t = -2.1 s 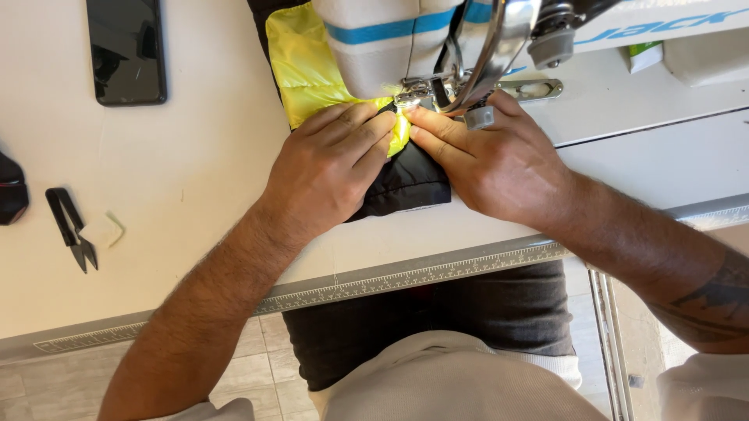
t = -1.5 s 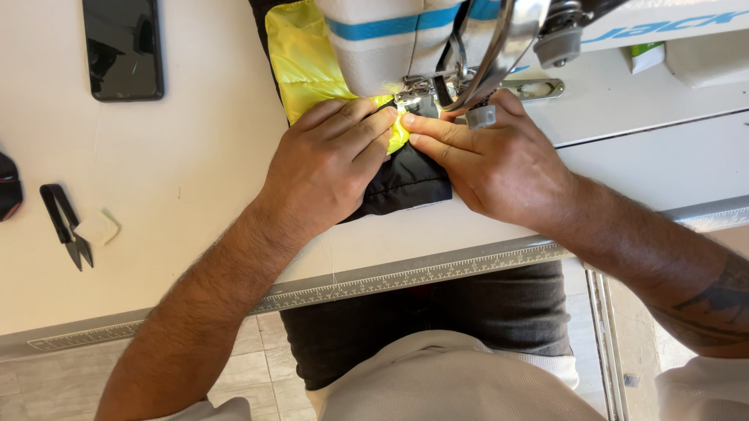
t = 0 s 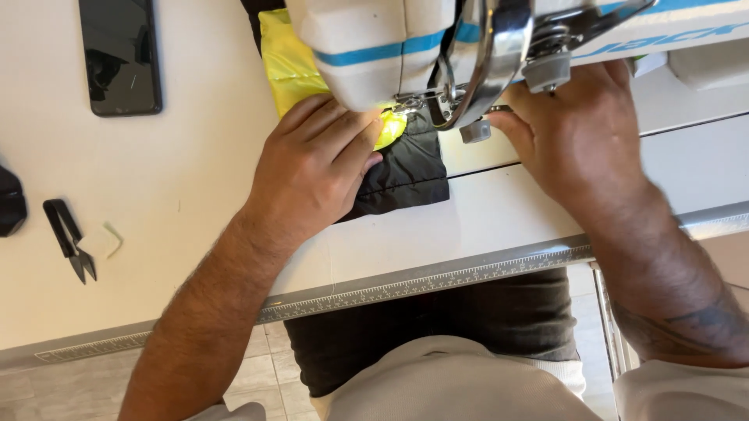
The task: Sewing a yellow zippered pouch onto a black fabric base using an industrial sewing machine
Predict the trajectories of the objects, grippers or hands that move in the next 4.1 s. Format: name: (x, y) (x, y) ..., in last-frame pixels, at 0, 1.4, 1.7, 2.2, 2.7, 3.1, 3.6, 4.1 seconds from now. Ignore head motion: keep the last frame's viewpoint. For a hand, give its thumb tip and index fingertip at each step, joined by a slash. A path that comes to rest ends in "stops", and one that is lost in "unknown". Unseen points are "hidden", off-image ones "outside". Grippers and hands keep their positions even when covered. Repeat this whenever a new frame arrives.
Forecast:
silver metal thread snips: (501, 108) (445, 117) (437, 119) (426, 123) (423, 122) (426, 123) (429, 124) hidden
left hand: (380, 143)/(375, 126) (391, 115)/(372, 141) (386, 115)/(375, 138) (398, 126)/(376, 148) (395, 125)/(374, 151) (392, 121)/(366, 155) (397, 133)/(370, 159) (382, 138)/(373, 169)
right hand: (488, 127)/(514, 99) (430, 126)/(480, 126) (422, 123)/(459, 113) (419, 126)/(464, 132) (414, 118)/(457, 135) (412, 123)/(460, 129) (417, 127)/(463, 140) (521, 109)/(519, 136)

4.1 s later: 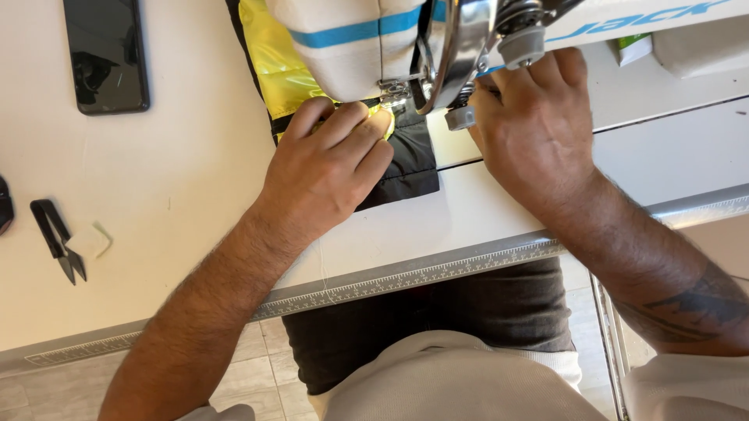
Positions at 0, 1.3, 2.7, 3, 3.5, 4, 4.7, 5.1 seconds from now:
yellow zippered pouch on black fabric base: (311, 91) (294, 86) (294, 90) (296, 90) (300, 86) (310, 88) stops
silver metal thread snips: hidden (483, 97) hidden hidden (426, 124) (512, 76) stops
left hand: (371, 128)/(364, 159) (364, 102)/(367, 136) (385, 103)/(371, 139) (386, 105)/(373, 137) (378, 111)/(386, 130) (371, 124)/(386, 126) (373, 128)/(376, 134) (372, 123)/(376, 130)
right hand: (510, 99)/(508, 125) (528, 96)/(510, 88) (406, 123)/(458, 138) (408, 114)/(452, 137) (425, 132)/(481, 144) (429, 133)/(417, 135) (429, 147)/(397, 129) (434, 145)/(395, 126)

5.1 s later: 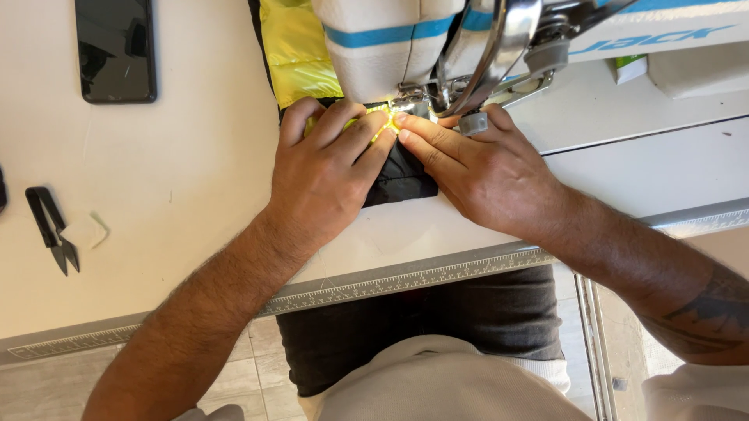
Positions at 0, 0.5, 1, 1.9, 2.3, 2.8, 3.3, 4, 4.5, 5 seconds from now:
yellow zippered pouch on black fabric base: (328, 88) (323, 80) (321, 77) (317, 105) (324, 103) (323, 102) (311, 103) (317, 93) (328, 98) (326, 96)
left hand: (384, 126)/(386, 133) (377, 112)/(382, 127) (382, 122)/(387, 124) (306, 151)/(286, 81) (301, 117)/(305, 115) (292, 123)/(298, 128) (288, 162)/(259, 142) (304, 141)/(284, 142) (309, 150)/(296, 143) (300, 155)/(295, 147)
right hand: (439, 151)/(403, 130) (437, 154)/(413, 139) (437, 155)/(413, 142) (409, 176)/(391, 164) (403, 174)/(390, 165) (404, 175)/(391, 166) (403, 180)/(387, 169) (415, 177)/(394, 166) (421, 171)/(397, 159) (420, 171)/(399, 161)

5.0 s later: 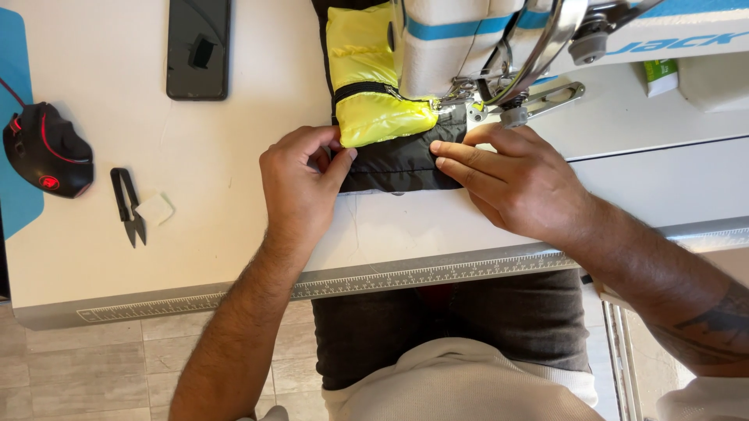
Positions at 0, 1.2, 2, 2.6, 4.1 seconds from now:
yellow zippered pouch on black fabric base: (377, 99) (434, 117) (437, 119) (365, 65) (362, 66)
silver metal thread snips: (550, 101) (550, 101) (550, 101) (550, 101) (476, 140)
left hand: (348, 151)/(345, 144) (441, 108)/(435, 116) (432, 96)/(409, 137) (426, 104)/(405, 134) (419, 103)/(403, 133)
right hand: (457, 169)/(438, 158) (474, 155)/(456, 150) (467, 148)/(462, 134) (465, 147)/(455, 144) (469, 153)/(505, 116)

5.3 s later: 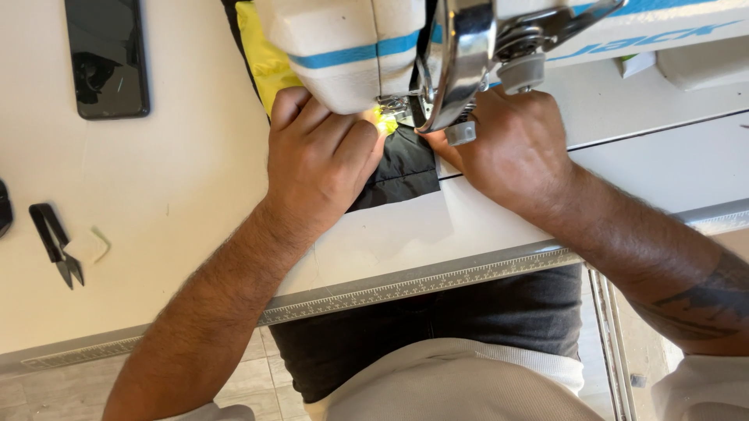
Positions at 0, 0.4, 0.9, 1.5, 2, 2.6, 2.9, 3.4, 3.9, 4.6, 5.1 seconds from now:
silver metal thread snips: (419, 129) (415, 131) (418, 128) (409, 130) (411, 124) (412, 131) (413, 131) (414, 130) (453, 113) (519, 84) (519, 84)
left hand: (359, 110)/(349, 154) (370, 110)/(348, 157) (363, 111)/(348, 157) (380, 118)/(354, 155) (373, 116)/(353, 157) (371, 116)/(357, 156) (369, 119)/(361, 163) (375, 117)/(364, 159) (379, 115)/(364, 159) (382, 122)/(363, 155) (385, 141)/(359, 152)
right hand: (421, 118)/(466, 130) (407, 129)/(463, 130) (414, 134)/(488, 146) (406, 129)/(455, 137) (405, 125)/(456, 131) (403, 133)/(442, 120) (406, 129)/(445, 127) (405, 132)/(450, 136) (492, 99)/(488, 94) (416, 161)/(404, 154) (423, 156)/(400, 147)

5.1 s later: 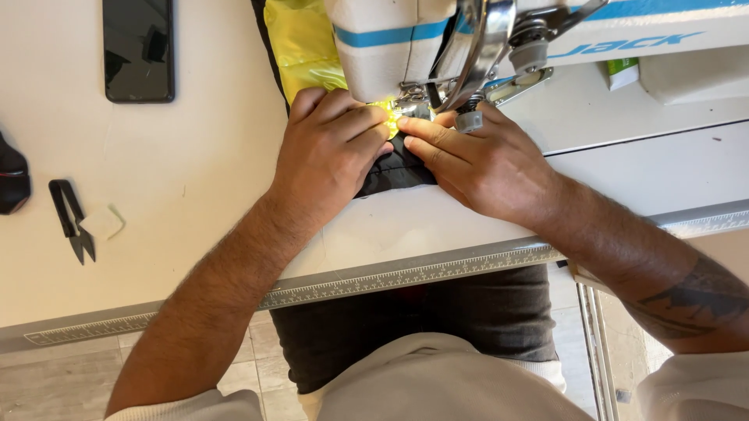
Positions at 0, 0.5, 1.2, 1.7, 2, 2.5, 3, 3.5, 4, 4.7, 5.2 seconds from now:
yellow zippered pouch on black fabric base: (322, 77) (321, 72) (314, 65) (312, 65) (309, 65) (312, 60) (311, 61) (310, 63) stops
silver metal thread snips: (517, 85) (517, 85) (517, 85) (517, 85) (517, 85) (503, 98) (508, 89) (443, 129) (427, 123) stops
left hand: (396, 133)/(373, 142) (394, 126)/(366, 137) (384, 105)/(368, 125) (393, 107)/(379, 121) (391, 105)/(376, 125) (370, 91)/(366, 132) (388, 102)/(370, 129) (384, 100)/(366, 126) (393, 103)/(370, 124) (384, 100)/(370, 128) (386, 101)/(369, 130)
right hand: (430, 148)/(410, 138) (422, 152)/(419, 149) (413, 174)/(409, 142) (409, 180)/(404, 144) (410, 177)/(411, 139) (513, 107)/(544, 92) (541, 99)/(543, 108) (431, 144)/(475, 145) (420, 130)/(446, 119) (428, 110)/(457, 135) (429, 109)/(448, 116)

